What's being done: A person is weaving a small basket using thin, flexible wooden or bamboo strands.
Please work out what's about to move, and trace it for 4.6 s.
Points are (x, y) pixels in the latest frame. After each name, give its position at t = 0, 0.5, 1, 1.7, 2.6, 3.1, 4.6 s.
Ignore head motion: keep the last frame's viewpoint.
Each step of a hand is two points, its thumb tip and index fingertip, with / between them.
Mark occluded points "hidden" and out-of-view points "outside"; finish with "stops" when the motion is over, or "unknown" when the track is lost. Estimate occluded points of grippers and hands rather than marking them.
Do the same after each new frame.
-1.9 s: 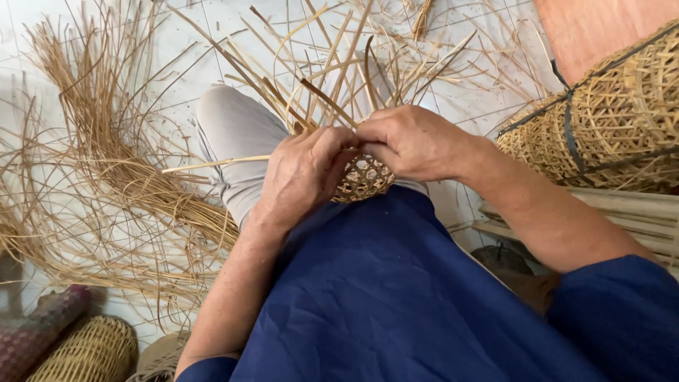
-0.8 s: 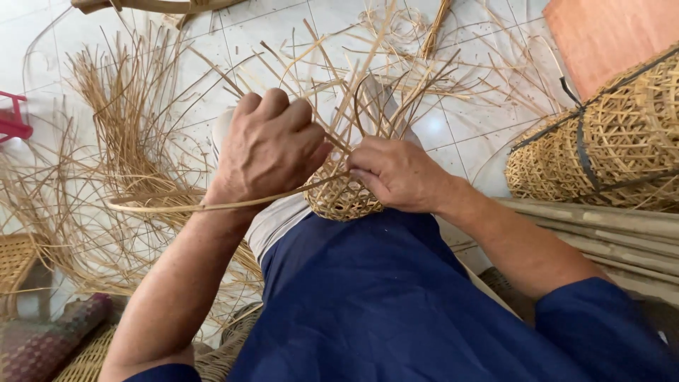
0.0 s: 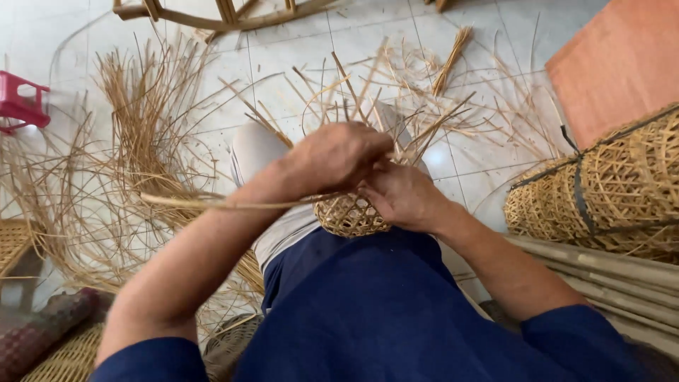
small unfinished woven bamboo basket: (350, 207) (354, 206) (352, 207) (364, 211) (354, 198) (357, 203) (376, 205)
left hand: (386, 158)/(376, 163) (359, 171)/(353, 160) (324, 190)/(325, 187) (340, 202)/(329, 198) (317, 236)/(323, 232) (336, 160)/(327, 164) (363, 181)/(372, 176)
right hand: (356, 189)/(367, 189) (367, 187)/(362, 189) (361, 193)/(358, 191) (365, 194)/(360, 194) (372, 184)/(375, 195) (375, 191)/(374, 197) (383, 177)/(386, 184)

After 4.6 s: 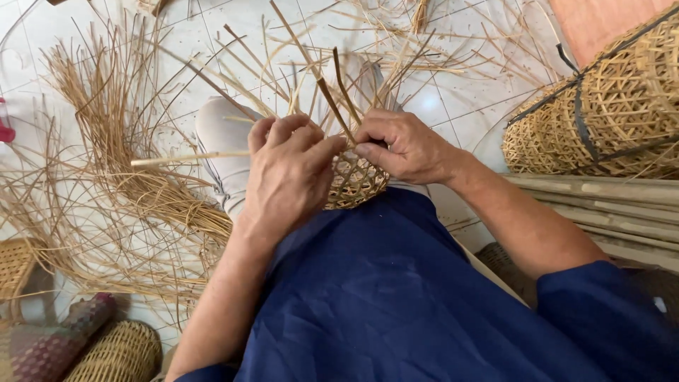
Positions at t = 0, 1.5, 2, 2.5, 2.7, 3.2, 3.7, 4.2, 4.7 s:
small unfinished woven bamboo basket: (352, 177) (363, 176) (370, 171) (368, 165) (366, 172) (358, 175) (354, 173) (359, 178) (358, 167)
left hand: (332, 154)/(342, 146) (355, 151)/(348, 160) (368, 150)/(358, 156) (365, 144)/(356, 150) (366, 146)/(359, 148) (357, 147)/(349, 152) (355, 152)/(345, 153) (357, 154)/(354, 153) (352, 146)/(349, 147)
right hand: (356, 145)/(360, 152) (379, 152)/(367, 136) (384, 189)/(396, 127) (409, 154)/(412, 129) (384, 142)/(365, 116) (362, 155)/(351, 131) (361, 142)/(353, 140) (351, 163)/(350, 117) (387, 173)/(384, 165)

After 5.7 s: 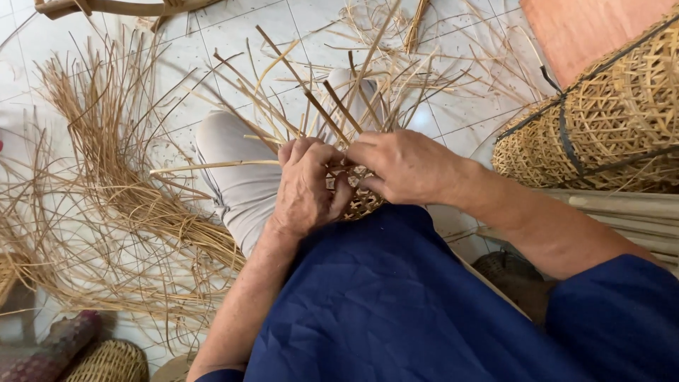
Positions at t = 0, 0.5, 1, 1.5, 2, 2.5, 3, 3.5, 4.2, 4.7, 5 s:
small unfinished woven bamboo basket: (355, 191) (359, 190) (347, 179) (349, 186) (345, 192) (348, 193) (348, 193) (344, 193) (346, 187) (343, 186) (349, 184)
left hand: (343, 176)/(338, 156) (350, 172)/(343, 156) (323, 204)/(320, 198) (332, 152)/(347, 140) (327, 144)/(330, 143) (316, 158)/(327, 159) (313, 169)/(313, 162) (319, 167)/(305, 166) (278, 137)/(271, 148) (272, 181)/(274, 151) (262, 209)/(287, 192)
right hand: (359, 175)/(351, 162) (358, 174)/(361, 170) (359, 152)/(365, 167) (346, 162)/(361, 172) (350, 162)/(365, 175) (346, 169)/(361, 174) (348, 170)/(366, 172) (348, 169)/(360, 176) (355, 170)/(354, 173) (357, 166)/(349, 170) (364, 157)/(365, 173)

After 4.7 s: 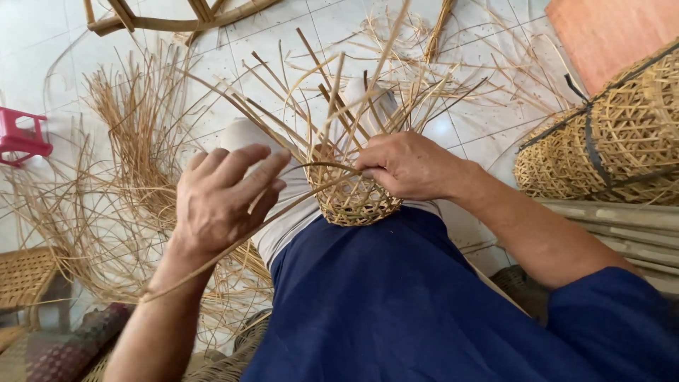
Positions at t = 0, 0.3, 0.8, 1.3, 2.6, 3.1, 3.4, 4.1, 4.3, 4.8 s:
small unfinished woven bamboo basket: (354, 191) (361, 189) (360, 189) (369, 188) (372, 194) (373, 195) (373, 193) (367, 196) (364, 193) (365, 199)
left hand: (285, 183)/(288, 155) (276, 210)/(301, 195) (321, 187)/(310, 150) (362, 172)/(362, 134) (363, 178)/(365, 173) (367, 180)/(366, 176) (366, 171)/(364, 170) (367, 169)/(365, 169) (361, 170)/(360, 170) (361, 171)/(352, 176)
right hand: (368, 171)/(361, 175) (375, 163)/(376, 178) (372, 165)/(369, 174) (378, 188)/(380, 175) (375, 172)/(385, 182) (380, 175)/(383, 180) (391, 169)/(375, 160) (372, 162)/(363, 158) (361, 148)/(356, 132) (351, 158)/(345, 162)

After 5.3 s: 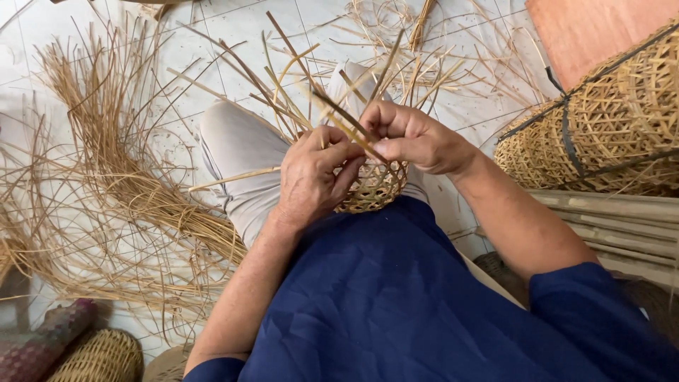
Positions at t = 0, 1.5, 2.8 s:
right hand: (374, 150)/(364, 142) (376, 179)/(366, 140) (384, 144)/(378, 149)

